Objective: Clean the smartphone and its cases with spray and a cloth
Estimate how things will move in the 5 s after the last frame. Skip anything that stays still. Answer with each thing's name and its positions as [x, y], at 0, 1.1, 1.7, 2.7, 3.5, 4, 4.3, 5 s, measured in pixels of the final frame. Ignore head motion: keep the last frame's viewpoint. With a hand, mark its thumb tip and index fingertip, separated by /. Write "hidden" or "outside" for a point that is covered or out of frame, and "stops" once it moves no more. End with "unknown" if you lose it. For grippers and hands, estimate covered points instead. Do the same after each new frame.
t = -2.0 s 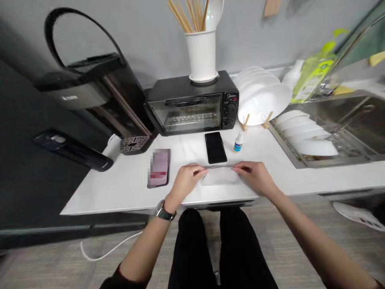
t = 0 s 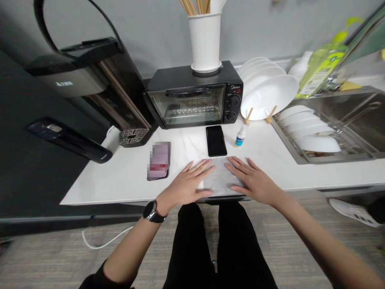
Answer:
small white and blue spray bottle: [241, 136] [223, 183] [284, 185] [240, 169] [239, 170] [240, 163] [251, 158] [243, 162]
left hand: [213, 196]/[216, 168] [219, 185]/[212, 181] [181, 179]/[173, 197] [209, 125]/[206, 136] stops
right hand: [231, 188]/[225, 165] [222, 190]/[216, 182] [282, 183]/[276, 186] [232, 170]/[220, 158] [233, 171]/[224, 165] [235, 168]/[231, 154] [258, 152]/[251, 140] [234, 159]/[243, 170]

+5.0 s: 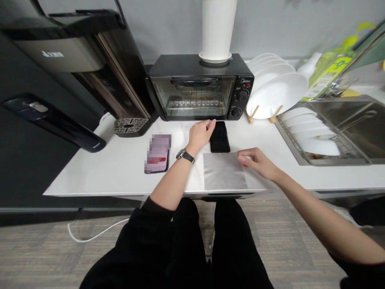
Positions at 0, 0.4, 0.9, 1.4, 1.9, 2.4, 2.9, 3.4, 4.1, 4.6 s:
small white and blue spray bottle: [248, 159] [237, 161] [241, 158] [276, 139] [238, 158] [241, 155] [241, 154] [240, 154] [231, 131] [235, 130]
left hand: [215, 120]/[210, 133] [216, 120]/[211, 133] [216, 120]/[211, 132] [216, 121]/[211, 133] [216, 120]/[211, 133] [216, 120]/[210, 132] [217, 120]/[211, 132] [217, 120]/[211, 133] [230, 134]/[228, 132] [228, 131]/[231, 129]
right hand: [241, 155]/[247, 167] [228, 162]/[230, 162] [231, 158]/[233, 156] [272, 126]/[256, 135] [227, 158]/[228, 153] [232, 157]/[231, 152] [233, 155]/[232, 153] [233, 154]/[233, 152] [229, 128]/[231, 133] [224, 127]/[226, 133]

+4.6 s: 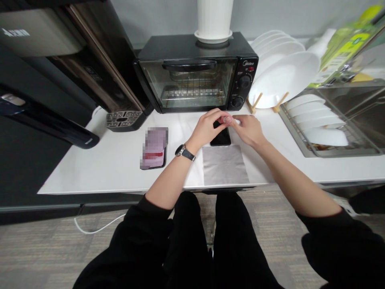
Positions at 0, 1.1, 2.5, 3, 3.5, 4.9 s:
small white and blue spray bottle: [236, 121] [251, 114] [262, 105] stops
dark gray smartphone: [221, 136] [221, 131] [219, 120] [222, 117] [224, 117] [226, 127]
left hand: [228, 123]/[231, 119] [224, 124]/[221, 112] [220, 134]/[217, 108] [224, 130]/[215, 102] [225, 131]/[218, 99] [224, 139]/[229, 110]
right hand: [223, 118]/[226, 124] [258, 88]/[244, 103] [226, 119]/[237, 88] [236, 106]/[226, 114] [237, 104]/[227, 111] [239, 105]/[228, 116]

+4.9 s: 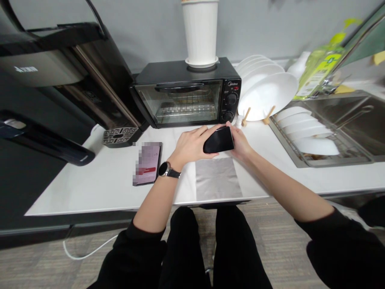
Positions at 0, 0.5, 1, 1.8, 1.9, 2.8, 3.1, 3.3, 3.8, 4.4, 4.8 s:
gray cleaning cloth: [218, 179] [218, 179] [218, 179] [248, 161] [250, 151] [233, 159] [224, 178] [245, 164] [231, 187] [225, 183] [236, 161]
dark gray smartphone: [218, 140] [204, 123] [192, 124] [204, 165] [209, 165] [220, 175] [232, 166] [226, 171] [227, 170] [231, 167] [221, 172]
left hand: [217, 153]/[220, 125] [213, 137]/[202, 112] [183, 112]/[201, 114] [204, 155]/[205, 153] [209, 157]/[208, 157] [218, 191]/[212, 157] [216, 192]/[207, 156] [219, 191]/[212, 159] [215, 190]/[210, 159] [211, 191]/[211, 161] [217, 189]/[212, 163]
right hand: [227, 121]/[219, 130] [218, 130]/[218, 129] [208, 148]/[204, 149] [259, 151]/[258, 158] [261, 148]/[260, 154] [221, 175]/[219, 158] [217, 202]/[212, 178] [229, 180]/[233, 156] [224, 202]/[224, 172] [214, 214]/[216, 178] [217, 181]/[225, 155]

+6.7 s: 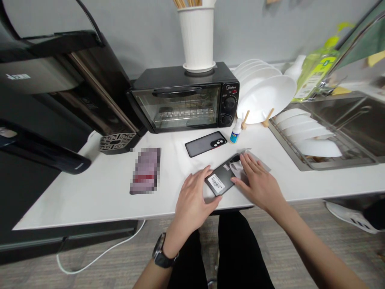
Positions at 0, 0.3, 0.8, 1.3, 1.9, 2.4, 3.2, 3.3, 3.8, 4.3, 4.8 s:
gray cleaning cloth: [247, 165] [218, 178] [234, 165] [242, 170] [239, 177] [210, 188] [225, 180] [248, 166] [213, 187] [216, 174] [236, 162]
dark gray smartphone: [224, 176] [234, 168] [217, 179] [224, 177] [223, 175] [232, 171] [232, 170] [225, 175] [232, 172] [237, 167] [219, 179]
right hand: [229, 180]/[238, 156] [202, 217]/[205, 178] [216, 187]/[224, 160] [230, 186]/[238, 159] [225, 197]/[231, 168] [201, 218]/[206, 182] [219, 205]/[222, 174] [229, 187]/[237, 161] [205, 222]/[208, 184] [203, 202]/[213, 170] [220, 180]/[233, 156]

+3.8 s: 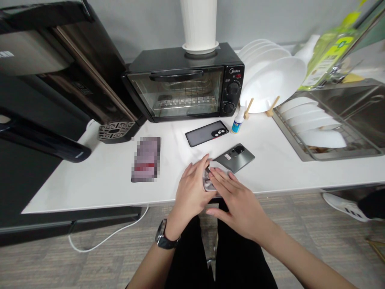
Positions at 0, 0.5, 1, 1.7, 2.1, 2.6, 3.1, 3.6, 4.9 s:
gray cleaning cloth: [214, 175] [217, 163] [237, 152] [237, 150] [224, 172] [215, 167] [231, 152] [243, 154] [243, 158]
dark gray smartphone: [233, 161] [238, 156] [219, 168] [219, 167] [234, 157] [236, 158] [219, 169] [223, 166] [224, 166]
right hand: [205, 208]/[209, 172] [203, 190]/[213, 159] [220, 169]/[234, 145] [218, 169]/[233, 145] [221, 192]/[224, 164] [199, 199]/[207, 165] [212, 170]/[226, 145] [230, 171]/[240, 146] [231, 175]/[237, 152]

